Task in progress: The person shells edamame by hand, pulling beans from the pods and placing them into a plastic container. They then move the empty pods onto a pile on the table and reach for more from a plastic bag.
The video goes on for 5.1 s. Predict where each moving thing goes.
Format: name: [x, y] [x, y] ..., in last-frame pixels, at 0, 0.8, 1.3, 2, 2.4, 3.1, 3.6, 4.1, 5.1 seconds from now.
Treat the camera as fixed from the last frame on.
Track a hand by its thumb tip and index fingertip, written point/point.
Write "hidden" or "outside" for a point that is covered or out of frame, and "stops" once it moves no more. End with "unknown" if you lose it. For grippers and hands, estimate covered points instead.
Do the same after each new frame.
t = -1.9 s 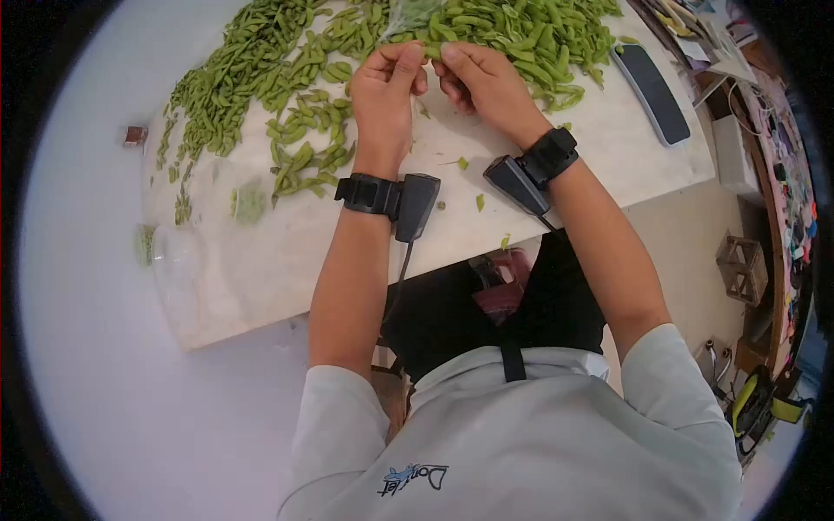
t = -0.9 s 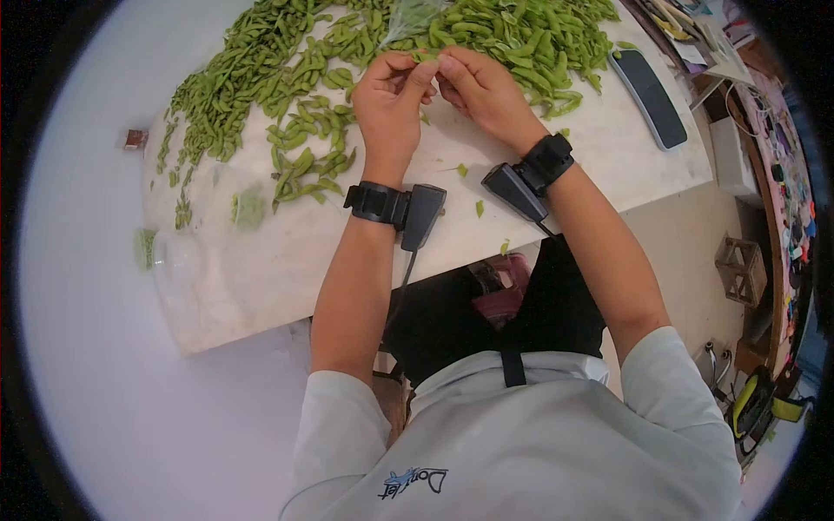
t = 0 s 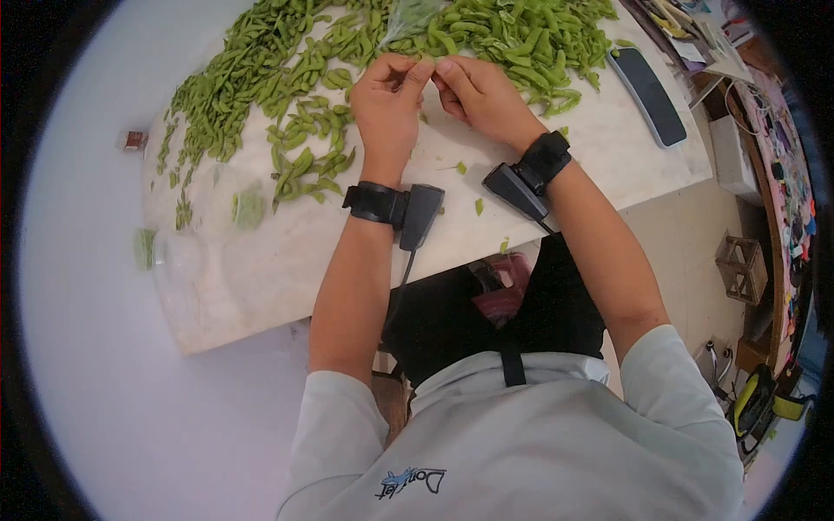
green edamame pod: [431, 61] [432, 56] [434, 56] [439, 57] [449, 45] [440, 56] [437, 47] [428, 51] [440, 59]
left hand: [425, 63]/[418, 66] [428, 64]/[425, 67] [434, 60]/[429, 62] [432, 61]/[420, 61] [393, 49]/[403, 49] [436, 56]/[437, 49] [423, 58]/[408, 57] [420, 53]/[416, 45] [443, 70]/[431, 58]
right hand: [436, 65]/[440, 91] [440, 65]/[433, 53] [443, 65]/[436, 52] [444, 61]/[441, 47] [449, 49]/[445, 39] [447, 53]/[441, 45] [443, 56]/[437, 61] [432, 67]/[430, 57] [449, 56]/[450, 68]

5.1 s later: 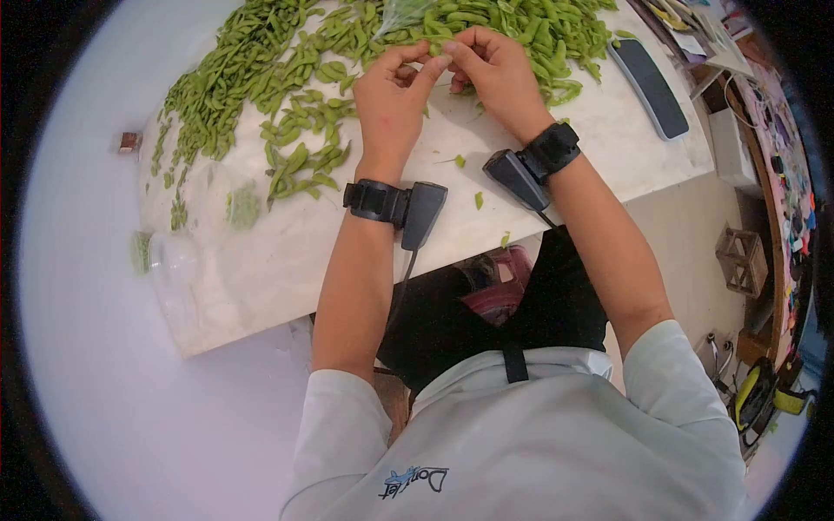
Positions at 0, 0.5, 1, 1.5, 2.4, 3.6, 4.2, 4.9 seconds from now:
left hand: [440, 61]/[428, 49] [438, 59]/[433, 62] [422, 60]/[426, 50] [453, 57]/[444, 57] [326, 51]/[314, 45] [311, 73]/[301, 65] [316, 70]/[310, 63] [275, 72]/[267, 64]
right hand: [446, 46]/[447, 58] [440, 48]/[440, 58] [447, 43]/[447, 48] [449, 44]/[445, 35] [499, 10]/[489, 5] [463, 28]/[455, 32] [463, 33]/[456, 37] [449, 53]/[445, 55]

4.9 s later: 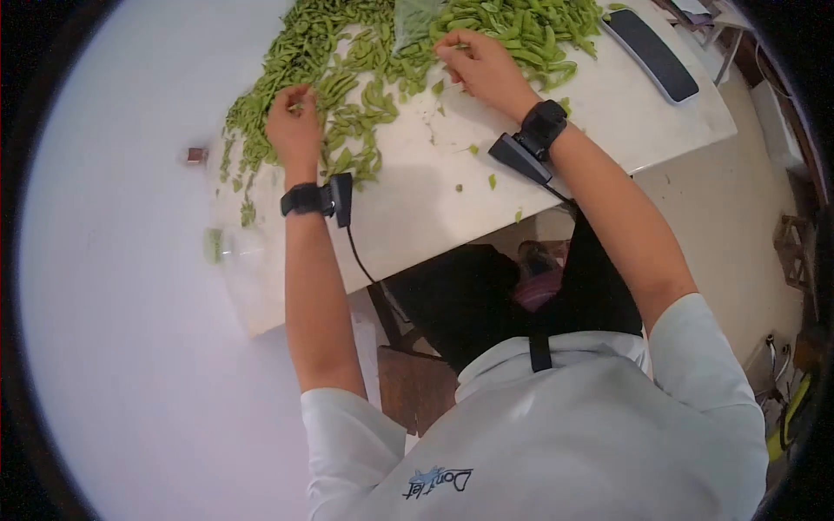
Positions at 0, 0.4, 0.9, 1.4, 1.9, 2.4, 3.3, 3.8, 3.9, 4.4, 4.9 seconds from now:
left hand: [312, 93]/[305, 88] [408, 54]/[397, 39] [428, 67]/[429, 60] [427, 67]/[430, 63] [430, 67]/[425, 63] [425, 62]/[418, 56] [413, 54]/[424, 65] [410, 55]/[420, 69] [411, 56]/[420, 69] [410, 58]/[420, 70] [399, 57]/[425, 68]
right hand: [442, 58]/[444, 61] [435, 45]/[438, 71] [428, 57]/[438, 81] [432, 59]/[449, 84] [438, 54]/[459, 80] [434, 52]/[453, 78] [429, 51]/[443, 76] [425, 58]/[442, 84] [428, 59]/[446, 85] [429, 61]/[449, 89] [427, 50]/[439, 78]

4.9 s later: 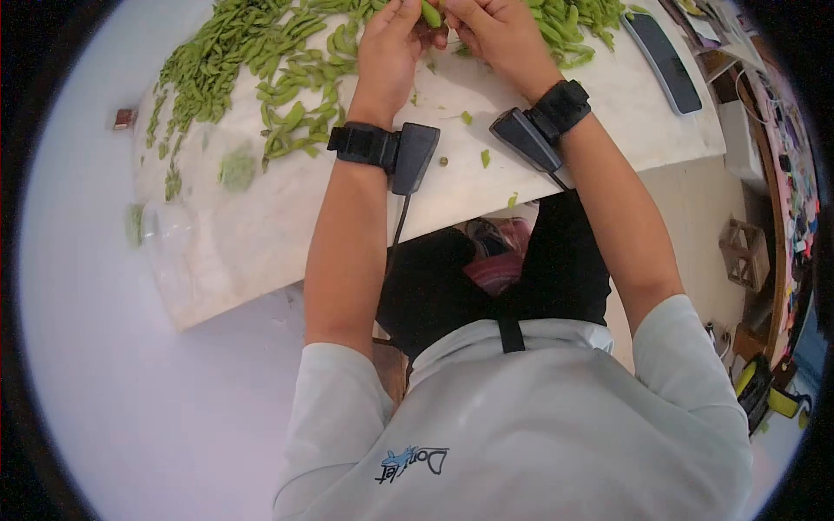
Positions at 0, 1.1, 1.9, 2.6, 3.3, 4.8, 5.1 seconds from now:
green edamame pod: [430, 13] [440, 5] [433, 8] [427, 12] outside [438, 15] [439, 21]
left hand: outside/[438, 13] outside/[436, 1] outside/[423, 9] outside/[423, 17] outside/[448, 19] outside outside
right hand: outside/[450, 28] outside/[455, 14] [423, 25]/[445, 50] [425, 17]/[438, 46] [449, 2]/[450, 34] outside/[446, 9] [445, 2]/[445, 14]

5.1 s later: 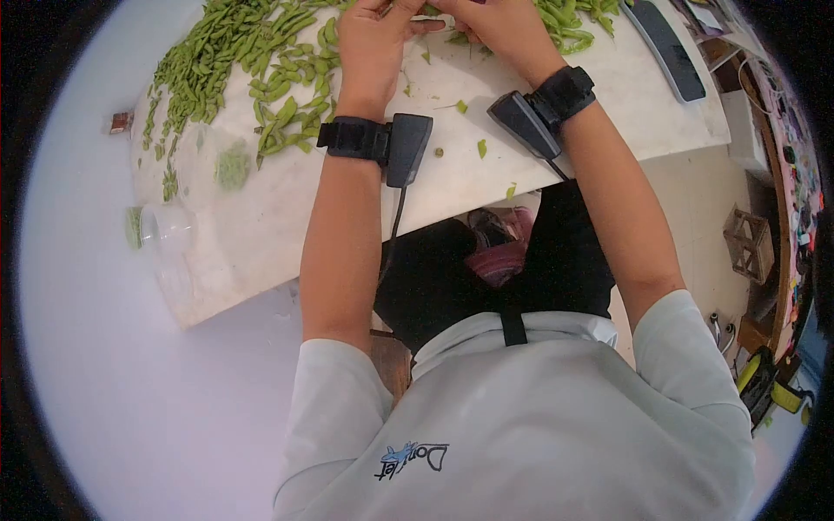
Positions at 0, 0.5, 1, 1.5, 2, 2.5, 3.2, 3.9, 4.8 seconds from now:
green edamame pod: [429, 9] [434, 13] [433, 14] [430, 14] [430, 12] [432, 12] [433, 11] hidden outside
right hand: outside/[435, 2] outside/[442, 14] outside/[447, 17] outside outside/[430, 3] outside/[433, 8] outside/[434, 10] outside outside/[441, 12]

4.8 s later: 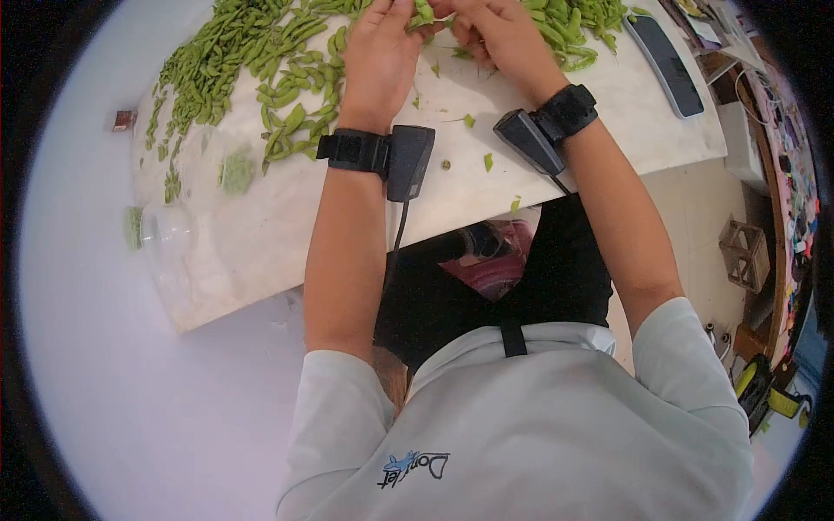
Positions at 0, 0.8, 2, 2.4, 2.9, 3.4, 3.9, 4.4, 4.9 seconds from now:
green edamame pod: [422, 12] hidden [415, 23] [436, 9] [430, 13] [423, 17] [440, 6] [444, 5] [432, 10]
left hand: outside outside outside/[431, 7] outside [434, 2]/[444, 17] [394, 1]/[408, 10] [187, 93]/[189, 79] [205, 137]/[205, 139] [274, 32]/[280, 26]
right hand: outside/[453, 26] [428, 21]/[438, 42] [429, 19]/[424, 33] [447, 6]/[445, 22] outside/[452, 19] [438, 11]/[440, 31] outside/[481, 26] [454, 5]/[456, 18] [444, 10]/[439, 28]

